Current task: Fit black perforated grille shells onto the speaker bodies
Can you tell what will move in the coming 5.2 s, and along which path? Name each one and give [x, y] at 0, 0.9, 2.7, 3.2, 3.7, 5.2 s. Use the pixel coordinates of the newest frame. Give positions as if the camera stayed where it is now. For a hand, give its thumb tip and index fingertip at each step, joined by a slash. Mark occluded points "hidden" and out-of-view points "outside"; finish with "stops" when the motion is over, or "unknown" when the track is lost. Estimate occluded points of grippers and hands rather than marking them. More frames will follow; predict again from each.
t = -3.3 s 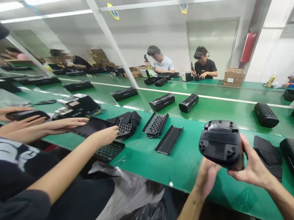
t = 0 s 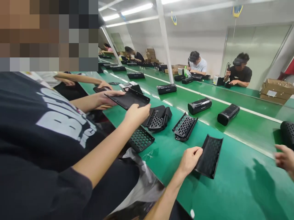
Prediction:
black perforated grille shell: [209, 156] [212, 175] [210, 181] [227, 206] outside hidden
black speaker body: [228, 114] [228, 114] [243, 114] [251, 140] outside outside
left hand: [202, 149]/[203, 157] [205, 160]/[223, 170] [202, 164]/[217, 171] [209, 183]/[233, 186] outside/[251, 185] outside/[229, 157]

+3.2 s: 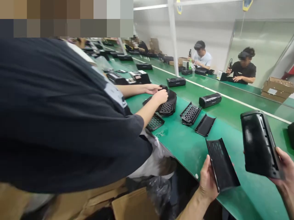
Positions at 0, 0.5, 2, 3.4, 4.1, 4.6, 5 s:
black perforated grille shell: [222, 164] outside hidden hidden [277, 186] [280, 117] outside
black speaker body: [245, 122] [261, 183] [288, 196] outside [277, 187] [279, 120] outside
left hand: [208, 154]/[227, 157] [233, 173]/[242, 154] [227, 176]/[226, 133] [237, 172]/[229, 144] [236, 167]/[228, 148] [192, 125]/[192, 127] [199, 128]/[201, 134]

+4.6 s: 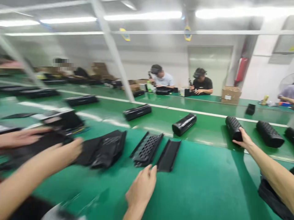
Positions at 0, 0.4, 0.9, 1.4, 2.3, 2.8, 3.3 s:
black perforated grille shell: [234, 125] [246, 131] stops
black speaker body: [234, 130] [247, 136] stops
black perforated grille shell: [169, 155] [169, 155] [216, 217] outside outside outside outside
left hand: [155, 164]/[158, 165] [164, 165]/[169, 170] [192, 212]/outside outside outside outside [184, 213]/outside
right hand: [240, 128]/[240, 130] [247, 131]/[250, 131] [226, 187]/[222, 188] [233, 193]/[230, 201] [228, 195]/[227, 198] [229, 196]/[229, 199] [225, 187]/[228, 196]

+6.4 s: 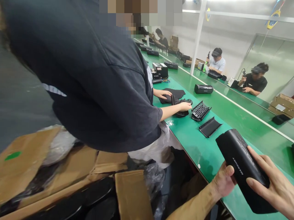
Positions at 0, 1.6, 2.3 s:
black speaker body: [243, 170] [265, 170] [270, 181]
left hand: [233, 170]/[243, 155] [249, 162]/[241, 143] [245, 174]/[241, 154]
right hand: [250, 177]/[246, 149] [274, 183]/[274, 154] [282, 205]/[282, 181]

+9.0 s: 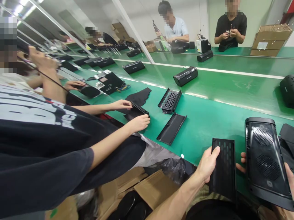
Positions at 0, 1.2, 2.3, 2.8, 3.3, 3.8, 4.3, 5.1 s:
left hand: [221, 145]/[224, 148] [224, 168]/[224, 149] [225, 160]/[224, 149] [219, 156]/[222, 149] [215, 156]/[218, 153] [217, 153]/[220, 150] [218, 152]/[220, 147] [212, 148]/[219, 148]
right hand: [284, 159]/[254, 152] [282, 156]/[252, 150] [280, 159]/[252, 152] [279, 157]/[250, 151] [279, 156]/[251, 149] [281, 154]/[251, 150] [280, 155]/[251, 150] [278, 157]/[252, 151]

